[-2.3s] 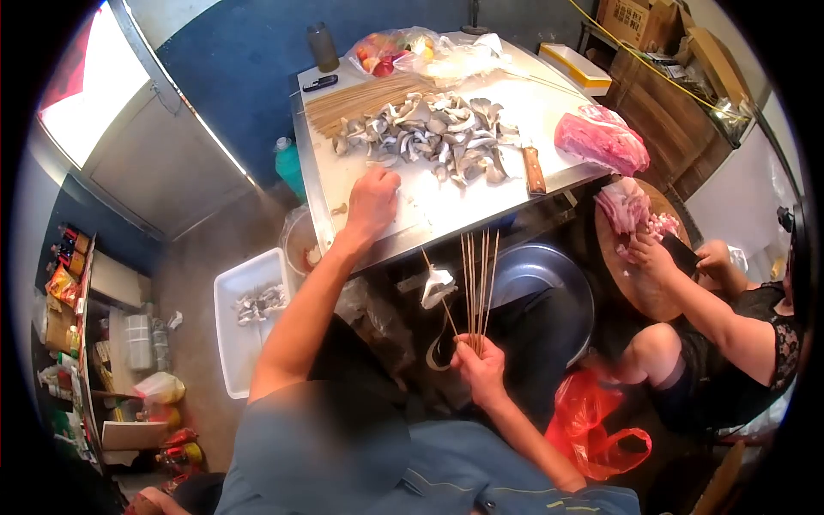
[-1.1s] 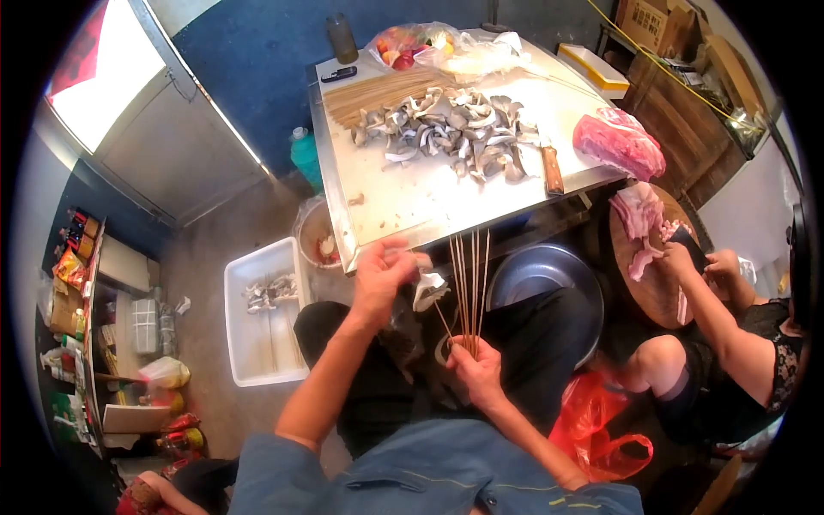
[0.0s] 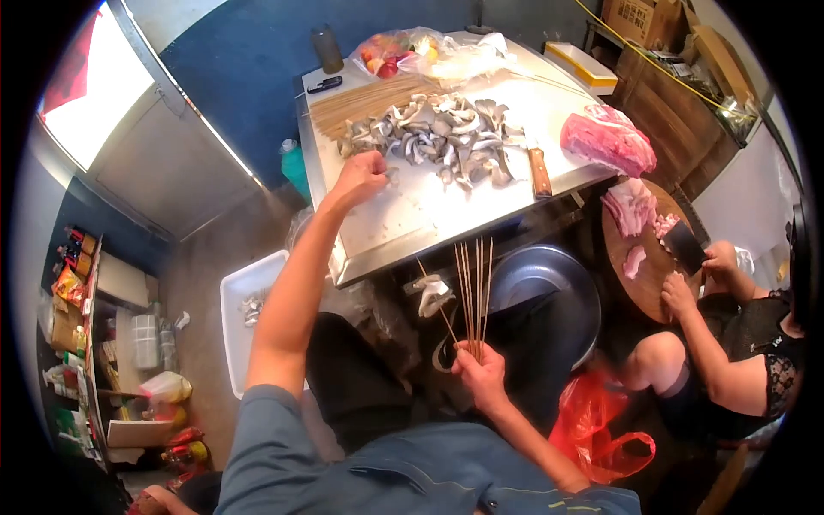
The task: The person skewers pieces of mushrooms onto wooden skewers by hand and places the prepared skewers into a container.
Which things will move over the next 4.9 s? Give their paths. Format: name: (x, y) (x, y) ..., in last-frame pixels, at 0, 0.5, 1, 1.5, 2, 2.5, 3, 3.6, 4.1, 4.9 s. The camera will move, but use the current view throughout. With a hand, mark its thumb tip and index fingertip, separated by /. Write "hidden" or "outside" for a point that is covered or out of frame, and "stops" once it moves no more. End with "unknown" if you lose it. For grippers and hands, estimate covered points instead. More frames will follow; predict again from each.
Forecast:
bundle of wooden skewers: (475, 301) (466, 304) (464, 304) (462, 305) (455, 300) (455, 294) (469, 290) (466, 290) (467, 290) (456, 301)
wooden skewer with mushrooms: (438, 301) (428, 304) (425, 307) (423, 310) (438, 328) (434, 323) (429, 287) (426, 287) (427, 288) (412, 297)
white-edged mushroom piece: (389, 173) (393, 248) (398, 270) (403, 271) (435, 315) (431, 311) hidden hidden hidden hidden
gray mushroom piece: hidden hidden hidden hidden hidden hidden hidden (344, 145) (348, 152) (381, 247)
left hand: (386, 181)/(383, 176) (386, 244)/(382, 240) (391, 254)/(386, 256) (391, 263)/(386, 269) (435, 319)/(428, 316) (432, 317)/(423, 315) (348, 168)/(345, 169) (348, 157)/(346, 151) (351, 165)/(350, 160) (376, 241)/(375, 241)

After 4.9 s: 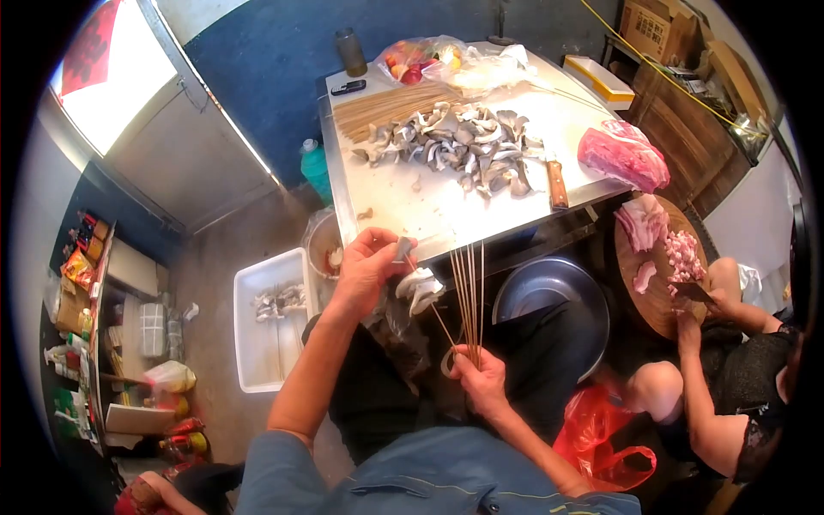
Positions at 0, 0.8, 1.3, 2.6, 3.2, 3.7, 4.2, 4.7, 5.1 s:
curved pale mushroom piece: (363, 154) (363, 154) (363, 154) (392, 247) (399, 253) (421, 277) (425, 266) stops
dark mushroom cap: hidden hidden hidden (354, 161) (354, 161) (354, 161) (354, 161) (353, 150) (374, 173)
left hand: (398, 243)/(397, 243) (394, 250)/(393, 248) (393, 242)/(400, 236) (399, 251)/(396, 242) (401, 258)/(395, 246) (407, 279)/(409, 274) (378, 217)/(380, 212) (362, 157)/(350, 156) (372, 171)/(375, 165)

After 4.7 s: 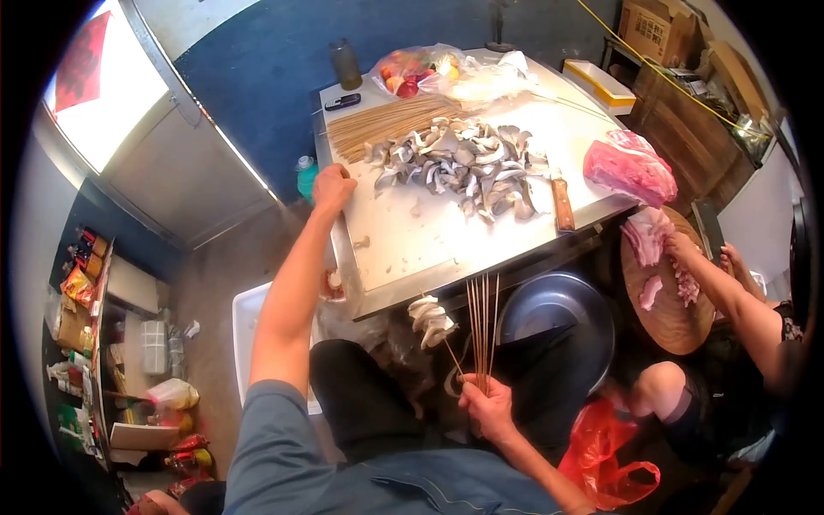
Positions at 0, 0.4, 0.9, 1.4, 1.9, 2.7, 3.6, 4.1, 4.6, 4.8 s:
bundle of wooden skewers: (483, 335) (483, 336) (486, 337) (482, 342) (481, 340) (480, 336) (471, 346) (459, 352) stops
wooden skewer with mushrooms: (440, 332) (440, 334) (442, 333) (437, 340) (449, 355) (454, 339) (372, 338) (374, 339) stops
dark mushroom cap: (348, 173) (370, 200) (410, 270) (415, 298) (434, 329) hidden hidden hidden hidden hidden
left hand: (357, 179)/(345, 178) (368, 197)/(371, 190) (403, 269)/(403, 255) (402, 290)/(401, 288) (428, 329)/(426, 325) (427, 338)/(422, 327) (353, 314)/(358, 298) (356, 315)/(357, 296) (360, 317)/(362, 299) (363, 318)/(365, 301)
right hand: (467, 385)/(461, 379) (467, 387)/(463, 382) (469, 390)/(464, 384) (465, 395)/(459, 388) (465, 391)/(459, 384) (472, 377)/(467, 369) (468, 391)/(464, 388) (453, 407)/(456, 405) stops

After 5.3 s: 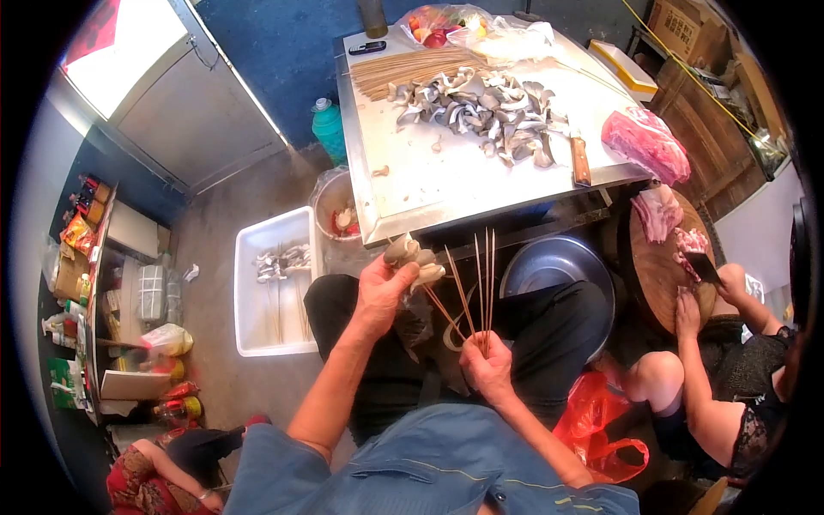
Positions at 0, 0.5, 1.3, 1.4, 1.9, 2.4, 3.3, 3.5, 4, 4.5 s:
bundle of wooden skewers: (483, 294) (479, 293) (476, 294) (476, 290) (449, 282) (447, 281) (439, 257) (435, 279) (422, 297) (418, 303)
wooden skewer with mushrooms: (424, 283) (422, 287) (437, 305) (434, 301) (439, 312) (422, 299) (257, 281) (289, 309) (308, 317) hidden
left hand: (413, 265)/(417, 249) (395, 254)/(403, 244) (421, 282)/(425, 273) (419, 278)/(423, 270) (425, 298)/(430, 289) (403, 282)/(402, 269) (256, 298)/(258, 292) (289, 302)/(293, 303) (308, 314)/(298, 321) (320, 314)/(314, 317)
right hand: (467, 343)/(468, 347) (466, 344)/(466, 346) (461, 349)/(462, 349) (459, 343)/(461, 344) (451, 328)/(448, 327) (447, 328)/(443, 330) (441, 304)/(435, 307) (435, 324)/(430, 327) (429, 338)/(424, 342) (432, 345)/(425, 346)

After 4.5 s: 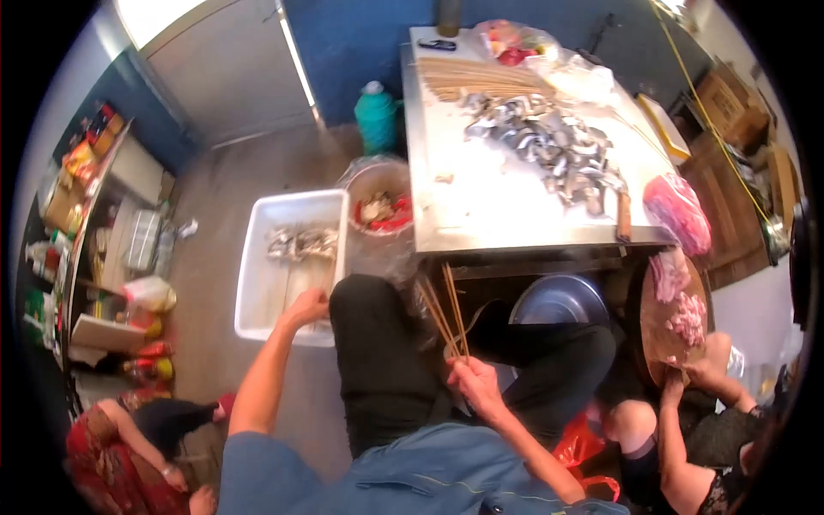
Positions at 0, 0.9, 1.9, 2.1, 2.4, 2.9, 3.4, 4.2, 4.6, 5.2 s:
bundle of wooden skewers: (451, 319) (498, 318) (513, 323) (512, 319) (517, 320) (517, 323) (513, 324) (538, 310) (534, 311) (533, 314)
single wooden skewer: hidden (475, 313) (478, 319) (484, 316) (489, 319) (490, 322) (486, 325) (508, 304) stops
flat gray mushroom slice: hidden hidden hidden hidden hidden (519, 135) (520, 143) (515, 238) (516, 251) (520, 281)
left hand: (332, 306)/(324, 308) (479, 123)/(482, 108) (508, 147)/(505, 139) (530, 142)/(524, 138) (521, 146)/(517, 144) (525, 144)/(518, 142) (521, 151)/(510, 146) (506, 239)/(504, 234) (508, 253)/(505, 248) (508, 283)/(510, 282)
right hand: (458, 364)/(448, 363) (493, 369)/(492, 363) (498, 370)/(495, 376) (499, 367)/(494, 369) (504, 367)/(498, 368) (502, 370)/(497, 371) (502, 370)/(497, 371) (517, 359)/(510, 350) (510, 359)/(505, 352) (509, 361)/(504, 354)

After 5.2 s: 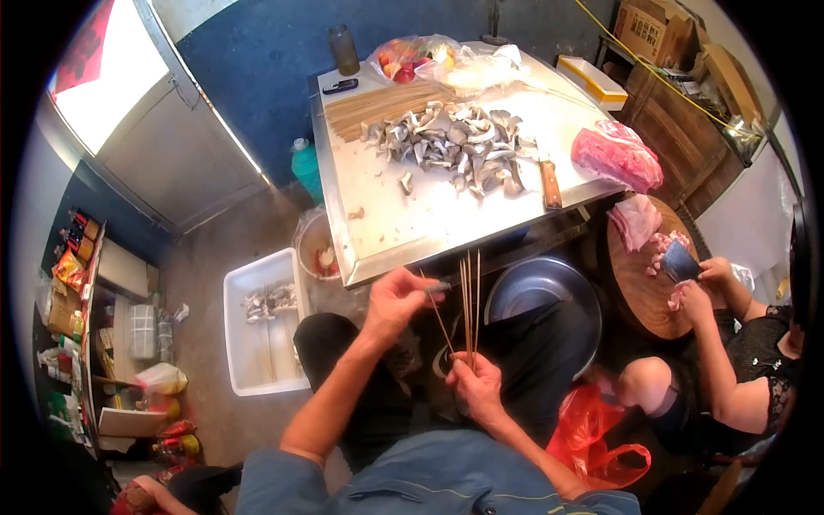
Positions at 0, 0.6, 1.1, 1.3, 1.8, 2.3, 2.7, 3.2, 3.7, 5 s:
bundle of wooden skewers: (470, 312) (479, 307) (473, 306) (477, 305) (473, 307) (472, 311) (491, 301) (498, 307) (485, 301) (493, 300)
single wooden skewer: (438, 314) (447, 308) (440, 309) (444, 306) (440, 312) (439, 316) (453, 301) (463, 305) (448, 303) (457, 298)
flat gray mushroom slice: (436, 286) (448, 319) (441, 318) (445, 317) (442, 320) (440, 325) (457, 318) (467, 322) (451, 321) (458, 317)
small white mushroom slice: (406, 183) (412, 178) (409, 204) (413, 216) (422, 258) (428, 272) (460, 306) (472, 311) (454, 309) (459, 307)
pale mushroom slice: hidden hidden hidden hidden hidden hidden hidden (430, 149) (434, 233) (455, 299)
left hand: (426, 291)/(427, 289) (408, 184)/(402, 183) (402, 205)/(404, 199) (407, 220)/(408, 213) (412, 257)/(412, 254) (421, 275)/(414, 273) (446, 285)/(445, 282) (434, 167)/(434, 159) (424, 232)/(427, 225) (422, 203)/(423, 201)
right hand: (458, 363)/(452, 357) (466, 358)/(459, 355) (461, 358)/(455, 353) (465, 357)/(459, 352) (462, 359)/(455, 355) (460, 363)/(455, 357) (469, 354)/(463, 349) (479, 356)/(473, 351) (466, 354)/(461, 348) (472, 349)/(466, 342)

